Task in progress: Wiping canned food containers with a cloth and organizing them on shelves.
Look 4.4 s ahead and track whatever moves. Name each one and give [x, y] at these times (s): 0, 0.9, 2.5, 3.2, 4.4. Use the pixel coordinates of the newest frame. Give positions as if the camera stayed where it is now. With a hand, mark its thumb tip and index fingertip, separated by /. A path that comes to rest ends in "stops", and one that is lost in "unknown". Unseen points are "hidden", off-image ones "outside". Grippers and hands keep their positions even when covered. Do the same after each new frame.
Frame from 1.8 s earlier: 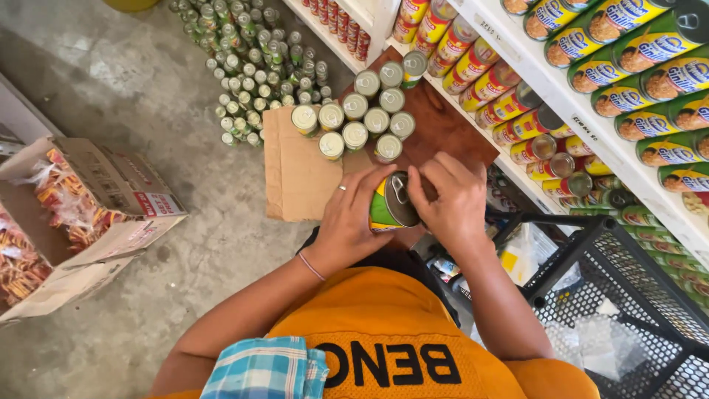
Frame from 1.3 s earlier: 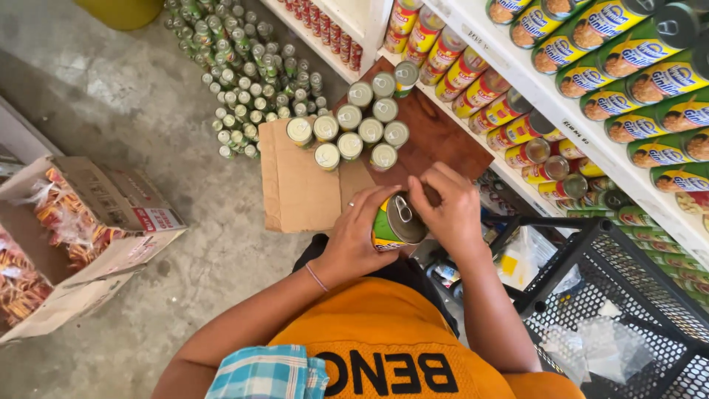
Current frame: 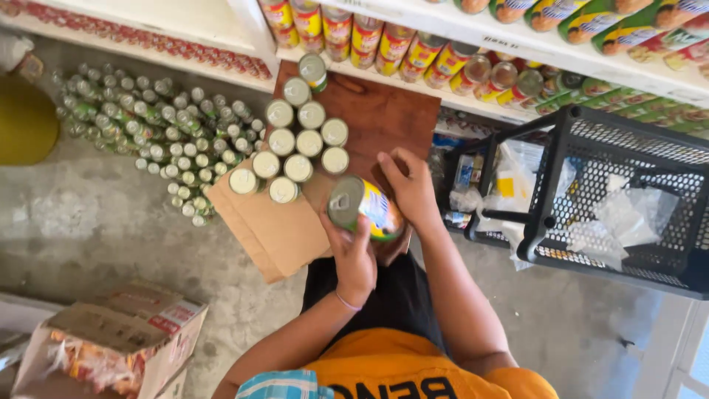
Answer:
green and yellow Giniling can: [364, 208] [310, 49] hidden hidden hidden
green and yellow Giniling can: [335, 162] [335, 162] [335, 162] [333, 151] [367, 201]
brown wiping cloth: [394, 227] [377, 237] [366, 230] [395, 218] [400, 173]
left hand: [356, 215]/[334, 195] [306, 42]/[297, 34] unknown
right hand: [381, 159]/[387, 173] [365, 218]/[357, 231] [346, 220]/[353, 229] [423, 177]/[418, 184] [389, 158]/[398, 162]

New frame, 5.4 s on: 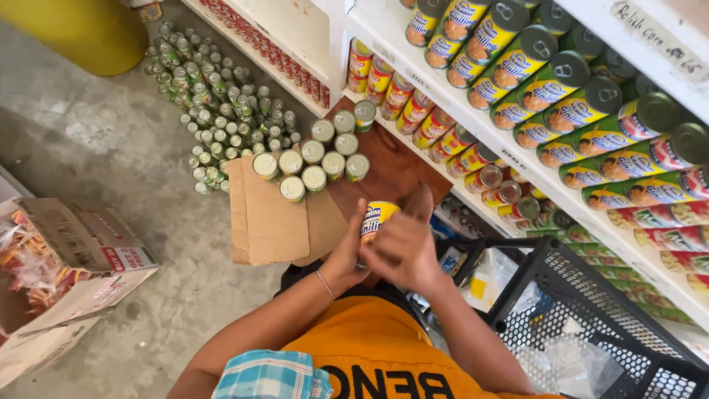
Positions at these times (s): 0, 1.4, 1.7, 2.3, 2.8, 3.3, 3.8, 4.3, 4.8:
green and yellow Giniling can: [378, 225] [407, 246] [395, 236] [405, 231] [396, 251] [386, 236] [388, 258] [399, 249] [391, 241]
brown wiping cloth: [419, 205] [431, 210] [425, 232] [434, 212] [488, 242] [459, 208] [424, 221] [428, 268] [416, 219]
left hand: [363, 205]/[395, 220] [410, 269]/[405, 215] [398, 259]/[400, 207] [394, 229]/[411, 222] [414, 268]/[405, 210] [394, 256]/[386, 197] [396, 279]/[404, 239] [396, 272]/[392, 215] [393, 263]/[390, 209]
right hand: [376, 227]/[391, 232] [409, 201]/[422, 211] [398, 225]/[412, 235] [448, 191]/[439, 192] [392, 193]/[403, 194] [389, 195]/[404, 200] [427, 220]/[428, 220] [389, 189]/[402, 191] [404, 202]/[418, 210]

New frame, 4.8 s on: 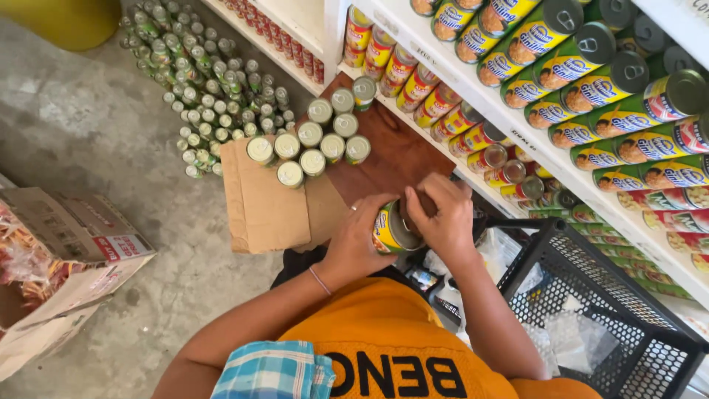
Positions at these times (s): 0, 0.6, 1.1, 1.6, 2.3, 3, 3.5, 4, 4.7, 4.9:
green and yellow Giniling can: [394, 227] [389, 249] [387, 266] [394, 235] [380, 218] [378, 216] [393, 224] [394, 240] [390, 218] [379, 201]
brown wiping cloth: [422, 206] [437, 218] [469, 230] [432, 183] [424, 199] [426, 204] [438, 213] [423, 215] [442, 202] [433, 211]
left hand: [398, 251]/[394, 196] [394, 257]/[407, 230] [408, 259]/[407, 220] [375, 189]/[401, 193] [358, 184]/[399, 204] [367, 191]/[395, 203] [381, 197]/[407, 209] [393, 217]/[412, 224] [376, 191]/[404, 199] [358, 178]/[392, 188]
right hand: [408, 188]/[423, 196] [424, 192]/[432, 195] [379, 195]/[392, 197] [384, 186]/[403, 196] [412, 181]/[420, 189] [380, 216]/[394, 224] [412, 226]/[421, 237] [417, 198]/[430, 212] [450, 183]/[455, 194] [410, 195]/[421, 208]

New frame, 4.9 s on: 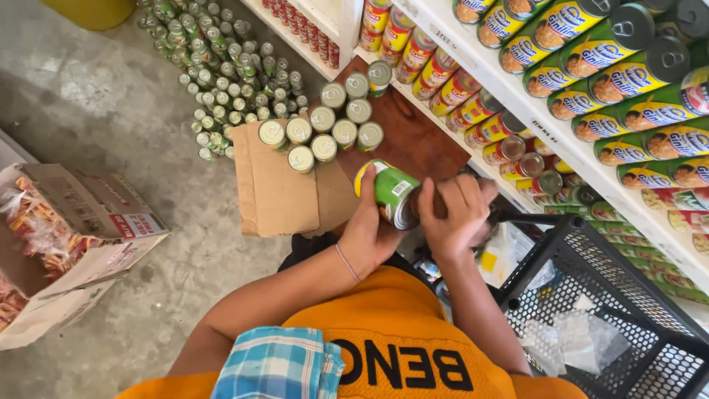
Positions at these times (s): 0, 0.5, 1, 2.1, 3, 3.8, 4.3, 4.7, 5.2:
green and yellow Giniling can: [389, 193] [382, 186] [405, 214] [415, 219] [459, 197] [451, 209] [459, 202] [411, 189] [407, 222]
brown wiping cloth: [445, 204] [444, 194] [447, 187] [394, 252] [414, 234] [415, 249] [422, 224] [467, 200] [452, 211]
left hand: [368, 169]/[403, 180] [356, 154]/[394, 162] [399, 188]/[426, 198] [378, 243]/[383, 182] outside/[463, 391] outside [429, 355]/[450, 323] [395, 175]/[422, 187] [411, 222]/[420, 205]
right hand: [422, 186]/[433, 200] [451, 184]/[456, 196] [455, 154]/[461, 164] [438, 228]/[421, 197] [492, 212]/[449, 178] [481, 226]/[445, 190] [481, 215]/[467, 189] [423, 219]/[444, 195] [421, 199]/[426, 200]

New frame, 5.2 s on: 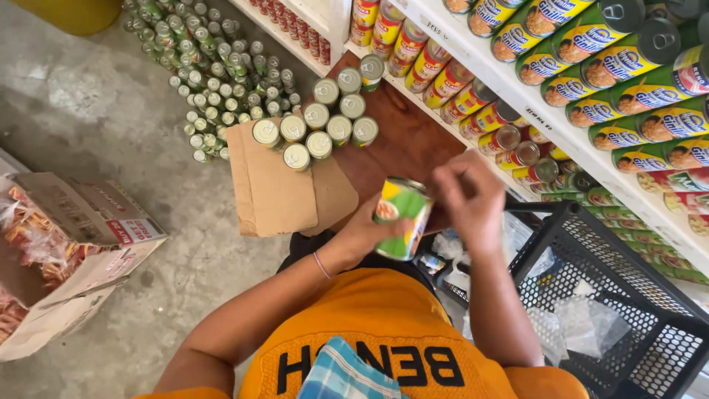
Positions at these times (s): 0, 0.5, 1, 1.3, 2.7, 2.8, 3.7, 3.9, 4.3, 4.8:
green and yellow Giniling can: [401, 218] [406, 226] [401, 251] [398, 242] [400, 246] [402, 246] [387, 215] [380, 211] [397, 204] [388, 196]
brown wiping cloth: [445, 205] [445, 201] [449, 211] [423, 190] [427, 208] [416, 198] [430, 218] [424, 176] [457, 176] [422, 196]
left hand: [404, 218]/[414, 200] [414, 258]/[410, 196] [399, 253]/[430, 237] [411, 256]/[416, 210] [396, 232]/[420, 227] [402, 242]/[423, 234] [395, 223]/[388, 187] [371, 189]/[394, 193] [384, 183]/[416, 190] [364, 172]/[400, 179]
right hand: [414, 195]/[419, 196] [419, 195]/[433, 196] [458, 226]/[448, 219] [431, 202]/[432, 213] [454, 206]/[451, 204] [454, 203]/[443, 209] [417, 166]/[428, 180] [377, 207]/[393, 207] [433, 191]/[443, 201] [407, 148]/[420, 157]

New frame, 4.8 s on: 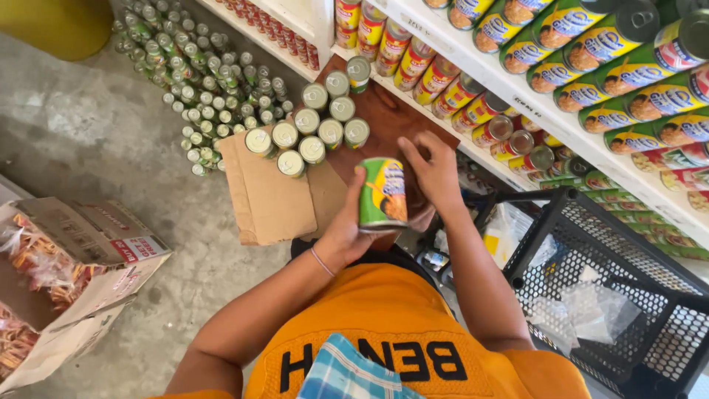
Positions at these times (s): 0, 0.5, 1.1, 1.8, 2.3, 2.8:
green and yellow Giniling can: [382, 195] [367, 174] [383, 206] [391, 226] [396, 228] [401, 219]
brown wiping cloth: [417, 194] [421, 150] [431, 157] [422, 180] [420, 181] [414, 191]
left hand: [357, 173]/[393, 178] [334, 160]/[383, 168] [364, 176]/[403, 190] [391, 209]/[399, 199] [403, 238]/[413, 212] [410, 247]/[392, 188]
right hand: [399, 147]/[412, 155] [366, 196]/[381, 204] [392, 174]/[409, 185] [401, 164]/[413, 176] [398, 171]/[415, 180] [400, 167]/[406, 181]

